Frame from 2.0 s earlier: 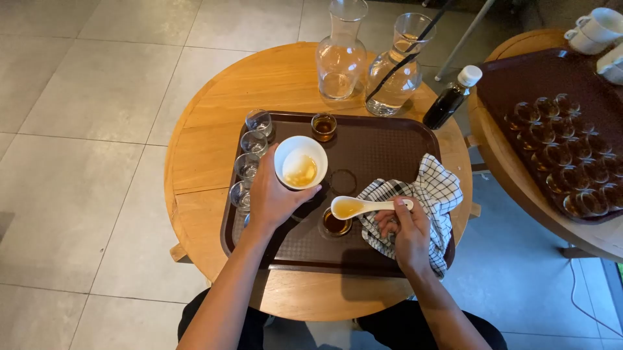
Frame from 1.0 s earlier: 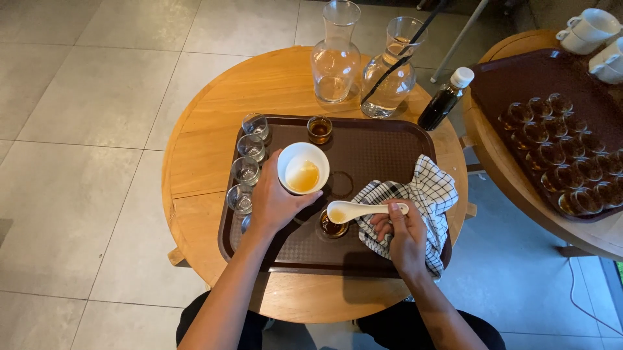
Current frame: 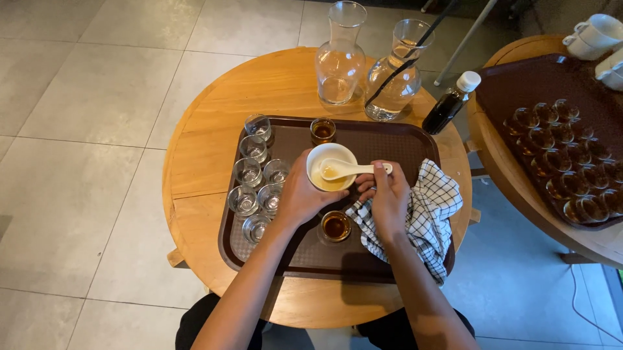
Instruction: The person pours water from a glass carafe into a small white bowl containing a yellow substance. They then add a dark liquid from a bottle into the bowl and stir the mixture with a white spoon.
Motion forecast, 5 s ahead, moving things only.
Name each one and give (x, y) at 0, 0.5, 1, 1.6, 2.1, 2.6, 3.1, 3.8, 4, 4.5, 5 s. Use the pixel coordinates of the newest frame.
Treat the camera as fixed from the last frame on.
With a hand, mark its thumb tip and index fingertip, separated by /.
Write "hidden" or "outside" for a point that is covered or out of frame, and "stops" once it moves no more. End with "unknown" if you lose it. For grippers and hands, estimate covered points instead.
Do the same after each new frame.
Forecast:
small white cup-like bowl: (332, 168) (340, 166) (359, 157) (355, 153) stops
white spoon: (352, 169) (364, 160) stops
checkered cloth: (414, 218) (414, 218) (411, 225) (393, 212) (339, 201) (375, 226) (372, 223) (373, 222) (375, 220) (391, 226) (391, 226)
shot glass of amber liquid: (335, 227) (335, 227) (335, 227) (335, 227) (331, 228) (320, 210) (298, 139) (297, 130) stops
left hand: (353, 195)/(324, 151) (359, 193)/(329, 154) (375, 179)/(344, 143) (362, 241)/(331, 191) (341, 244)/(324, 214) (333, 229)/(313, 202) (312, 152)/(288, 130) (309, 143)/(287, 130) (309, 142)/(287, 127) (334, 194)/(331, 178) (347, 219)/(348, 209)
right hand: (381, 164)/(371, 166) (399, 184)/(422, 163) (400, 224)/(406, 203) (384, 199)/(389, 182) (338, 204)/(331, 191) (370, 215)/(372, 207) (370, 216)/(370, 209) (369, 220)/(368, 215) (362, 217)/(367, 207) (434, 180)/(429, 178) (394, 69)/(436, 55)

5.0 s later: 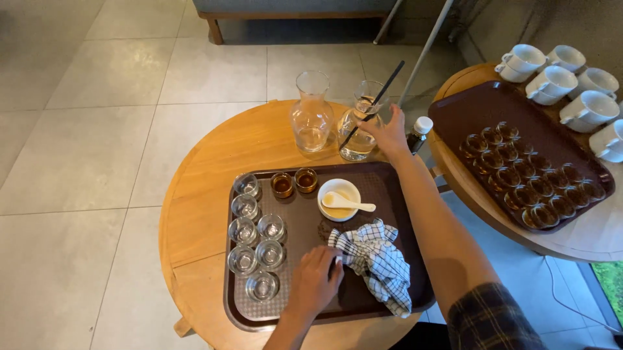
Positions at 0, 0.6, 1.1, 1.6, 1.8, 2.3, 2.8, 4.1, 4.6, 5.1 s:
glass carafe of water: (360, 128) (361, 126) (383, 127) (328, 276) (328, 296) (353, 333) (358, 337) (320, 267) (319, 274) (326, 275)
long black straw: (372, 106) (372, 106) (372, 106) (372, 106) (372, 106) (372, 106) (372, 106) (481, 147) (402, 172) (406, 173)
left hand: (340, 263)/(339, 253) (338, 267)/(338, 260) (329, 261)/(330, 257) (348, 294)/(326, 219) (341, 312)/(329, 245) (353, 335)/(349, 283) outside/(359, 288) (343, 269)/(307, 218) (354, 276)/(305, 257) (360, 280)/(314, 253)
right hand: (359, 122)/(392, 105) (352, 112)/(373, 120) (372, 112)/(387, 103) (295, 291)/(331, 194) (295, 318)/(339, 214) outside/(341, 250) outside/(351, 285) outside/(579, 129) (449, 187)/(447, 194) (425, 192)/(427, 183)

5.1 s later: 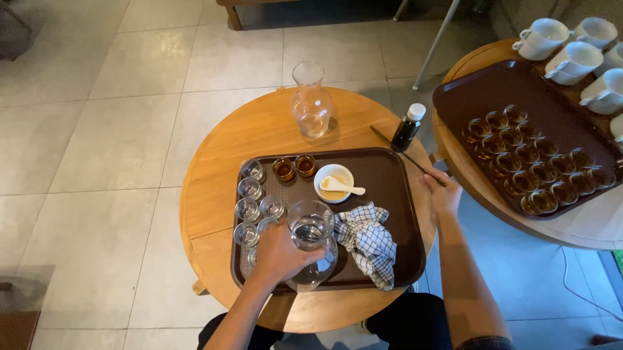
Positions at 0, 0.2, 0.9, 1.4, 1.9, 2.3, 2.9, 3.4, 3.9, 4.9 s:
small white cup-like bowl: (333, 183) (333, 183) (333, 183) (335, 185) (340, 195) stops
long black straw: (409, 157) (401, 158) (397, 162) stops
left hand: (338, 253)/(304, 229) (337, 247)/(302, 224) (335, 245)/(301, 219) (343, 247)/(309, 240) (343, 238)/(315, 225) (348, 231)/(316, 220) (349, 231)/(320, 215) (341, 233)/(315, 219) (341, 235)/(313, 223) (338, 238)/(314, 230)
right hand: (422, 176)/(425, 168) (419, 178)/(419, 173) (333, 213)/(367, 181) (332, 208)/(349, 173) (337, 219)/(351, 179) stops

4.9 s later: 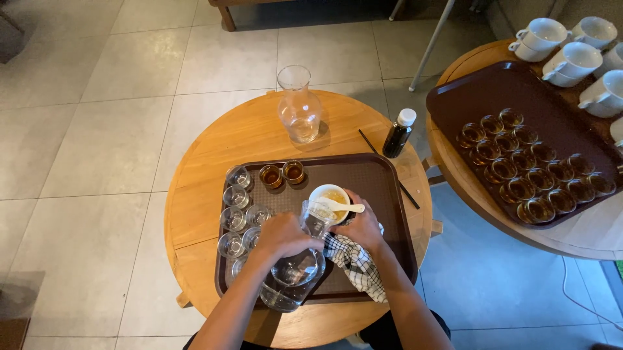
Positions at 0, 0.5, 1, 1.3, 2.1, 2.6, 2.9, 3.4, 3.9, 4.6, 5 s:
glass carafe of water: (296, 261) (295, 261) (295, 261) (294, 262) (302, 252) (286, 209) (247, 149) (235, 108) (250, 122) stops
left hand: (325, 249)/(302, 239) (323, 250)/(299, 241) (324, 250)/(299, 242) (322, 250)/(300, 243) (330, 243)/(306, 229) (305, 198)/(286, 178) (259, 140)/(240, 123) (242, 94)/(223, 91) (257, 105)/(243, 106) (266, 119)/(237, 102) (235, 160)/(211, 138)
right hand: (328, 231)/(344, 190) (326, 232)/(344, 190) (326, 231)/(344, 190) (326, 231)/(343, 190) (324, 232)/(343, 191) (325, 232)/(345, 192) (327, 233)/(346, 193) (328, 231)/(347, 192) (327, 229)/(346, 192) (327, 233)/(351, 190) (407, 156)/(430, 146)

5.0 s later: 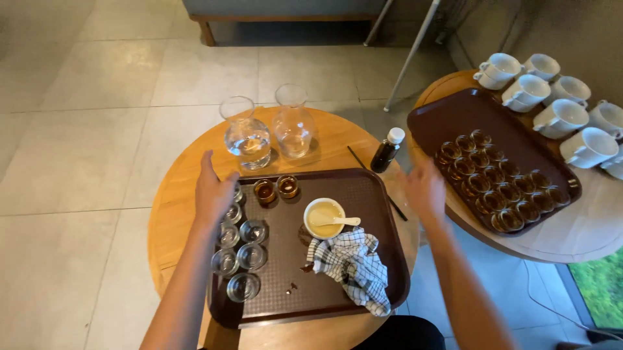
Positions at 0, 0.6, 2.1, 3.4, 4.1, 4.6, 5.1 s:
dark bottle with white cap: (386, 152) (387, 156) (317, 316) (319, 337) (296, 303) (288, 288) (315, 251)
left hand: (237, 175)/(210, 153) (217, 257)/(205, 228) (338, 337)/(315, 292) outside/(327, 322) (315, 324)/(301, 283) (302, 304)/(289, 271) (333, 269)/(310, 239)
right hand: (397, 172)/(416, 164) (392, 140)/(401, 131) (310, 304)/(365, 303) (352, 262)/(333, 257) (427, 224)/(429, 219) (415, 261)/(416, 244) (334, 281)/(349, 237)

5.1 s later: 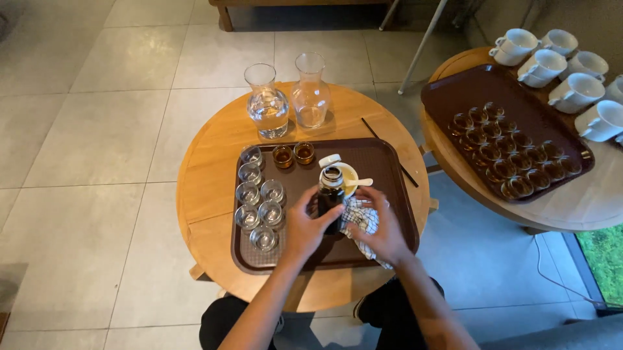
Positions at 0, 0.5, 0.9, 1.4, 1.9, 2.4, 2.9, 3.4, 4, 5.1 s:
dark bottle with white cap: (331, 200) (358, 192) (374, 192) (373, 192) (370, 190) (371, 187) stops
left hand: (348, 213)/(327, 189) (340, 186)/(323, 165) (315, 179)/(310, 167) (320, 182)/(319, 167) stops
right hand: (348, 228)/(362, 189) (353, 212)/(361, 182) (370, 208)/(377, 184) (374, 207)/(380, 180) (378, 203)/(379, 181) (380, 199)/(379, 179) stops

